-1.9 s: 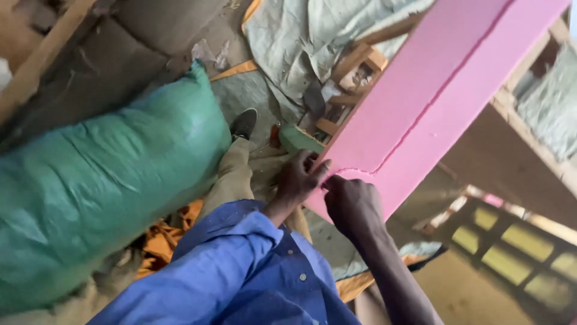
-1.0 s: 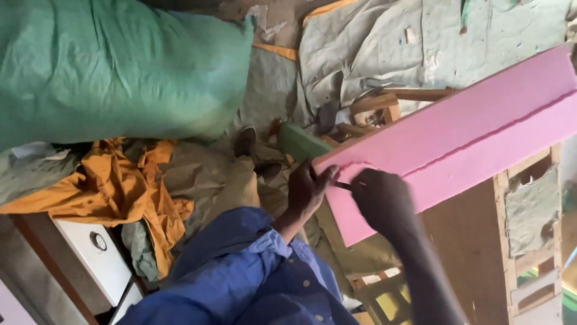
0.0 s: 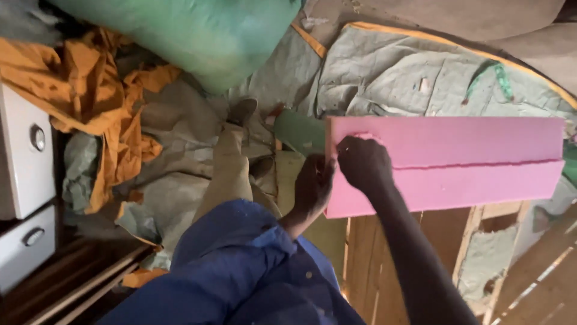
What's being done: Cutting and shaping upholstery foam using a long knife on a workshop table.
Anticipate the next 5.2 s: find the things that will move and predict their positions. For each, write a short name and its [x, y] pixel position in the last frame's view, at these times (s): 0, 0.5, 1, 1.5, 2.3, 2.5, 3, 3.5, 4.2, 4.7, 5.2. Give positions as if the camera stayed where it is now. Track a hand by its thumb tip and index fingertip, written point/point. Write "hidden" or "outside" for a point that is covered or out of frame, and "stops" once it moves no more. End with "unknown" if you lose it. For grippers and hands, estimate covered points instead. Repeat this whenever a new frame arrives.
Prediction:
long thin knife blade: [347, 163] [340, 166] [332, 175] [346, 199] [354, 207] [356, 209] [362, 216] [360, 213] [406, 235] [443, 170] [436, 148]
pink foam offcut with curved notch: [451, 140] [436, 156] [428, 163] [415, 183] [404, 184] [397, 183] [394, 188] [403, 188] outside outside outside
left hand: [332, 156]/[324, 166] [335, 162]/[325, 169] [323, 163]/[317, 169] [333, 183]/[327, 189] [342, 203]/[328, 188] [341, 203]/[331, 195] [338, 207]/[330, 199] [337, 204]/[327, 197] [440, 141]/[417, 133] outside [449, 31]/[442, 38]
right hand: [345, 150]/[342, 150] [342, 166]/[342, 168] [339, 185]/[336, 177] [359, 209]/[362, 203] [353, 209]/[348, 197] [369, 221]/[367, 210] [388, 239]/[380, 222] [381, 229]/[368, 214] [377, 254]/[381, 249] [417, 176]/[420, 174] [409, 158]/[387, 166]

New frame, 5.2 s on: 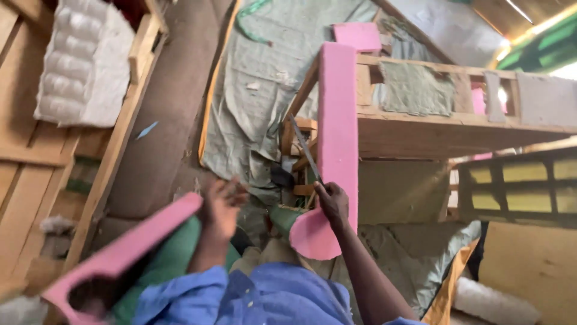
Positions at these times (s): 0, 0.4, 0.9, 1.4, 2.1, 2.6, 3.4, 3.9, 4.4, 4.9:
long thin knife blade: [307, 153] [312, 145] [272, 2] [365, 32] [397, 19] outside outside [425, 12] [405, 17] outside
pink foam offcut with curved notch: [122, 253] [169, 236] stops
left hand: [224, 180]/[228, 186] [311, 120]/[310, 128] [319, 56]/[316, 62] [372, 37]/[373, 53] [391, 26]/[383, 35] [407, 5]/[398, 14] outside [430, 17]/[426, 19] [410, 26]/[407, 28] outside
right hand: [314, 182]/[320, 191] [300, 182]/[305, 179] [251, 76]/[277, 66] [329, 64]/[337, 68] outside outside outside outside outside outside

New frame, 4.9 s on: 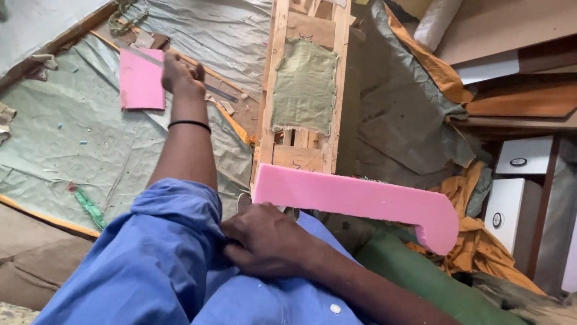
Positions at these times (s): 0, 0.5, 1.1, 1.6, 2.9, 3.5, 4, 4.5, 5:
long thin knife blade: [179, 72] [261, 99] [462, 201] [466, 201] [442, 195] [432, 160] [402, 155] [389, 152] [308, 154]
left hand: [178, 56]/[179, 63] [258, 80]/[266, 76] [393, 186]/[387, 172] [438, 200]/[430, 187] [439, 190]/[435, 186] [387, 181]/[382, 168] [373, 185]/[355, 166] [311, 171]/[282, 160] [287, 156]/[259, 146]
right hand: [233, 249]/[245, 243] [306, 141]/[319, 118] [456, 221]/[459, 210] [486, 224]/[473, 214] [447, 194]/[438, 192] [437, 183]/[431, 186] [391, 181]/[399, 193] [381, 185]/[383, 196] [311, 177]/[318, 194]

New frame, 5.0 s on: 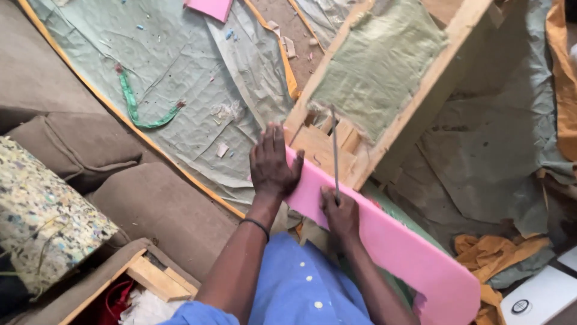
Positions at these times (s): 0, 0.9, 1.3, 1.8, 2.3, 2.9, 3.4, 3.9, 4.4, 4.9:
long thin knife blade: [335, 158] [339, 157] [339, 156] [321, 140] [298, 119] [187, 52] outside outside outside outside
left hand: [305, 152]/[280, 124] [294, 153]/[262, 139] [295, 152]/[271, 141] [286, 142]/[279, 140] [243, 128]/[245, 148] [158, 3]/[179, 19] outside outside outside outside
right hand: [324, 187]/[322, 209] [325, 187]/[319, 208] [323, 186]/[319, 207] [311, 171]/[306, 198] [288, 144]/[285, 173] [198, 86]/[203, 83] outside outside outside outside

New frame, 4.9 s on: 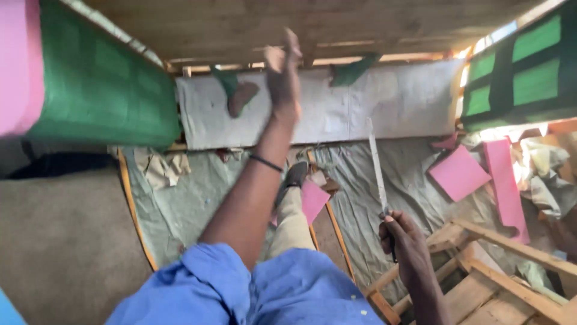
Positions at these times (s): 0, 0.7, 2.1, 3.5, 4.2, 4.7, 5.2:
long thin knife blade: [380, 185] outside hidden [338, 298] [336, 282] [332, 255] [333, 251]
rectangular blue foam slab: hidden outside [439, 247] [406, 269] [403, 272] [402, 271] [397, 264]
left hand: [291, 37]/[290, 56] outside [440, 214]/[427, 200] [345, 278]/[355, 298] [346, 279]/[355, 298] [346, 279]/[355, 297] [340, 273]/[353, 294]
right hand: [386, 217]/[383, 220] outside [344, 257]/[333, 254] [330, 281]/[330, 293] [331, 272]/[334, 282] [325, 243]/[327, 251] [332, 251]/[333, 261]

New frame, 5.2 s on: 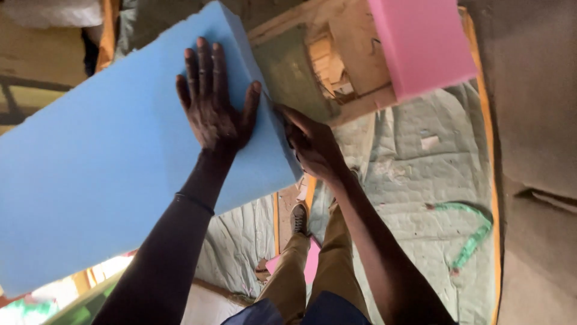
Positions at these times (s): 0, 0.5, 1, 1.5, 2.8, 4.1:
long thin knife blade: [284, 126] [296, 164] [286, 175] [243, 224] [197, 238] outside
rectangular blue foam slab: [135, 153] [139, 158] [129, 171] [103, 175] [87, 206] outside
left hand: [256, 84]/[215, 47] [256, 79]/[212, 45] [251, 78]/[208, 44] [250, 165]/[226, 108] [202, 221]/[209, 196] outside
right hand: [288, 127]/[277, 105] [305, 180]/[297, 150] [289, 215]/[292, 188] [231, 245]/[252, 227] [192, 244]/[209, 238] outside

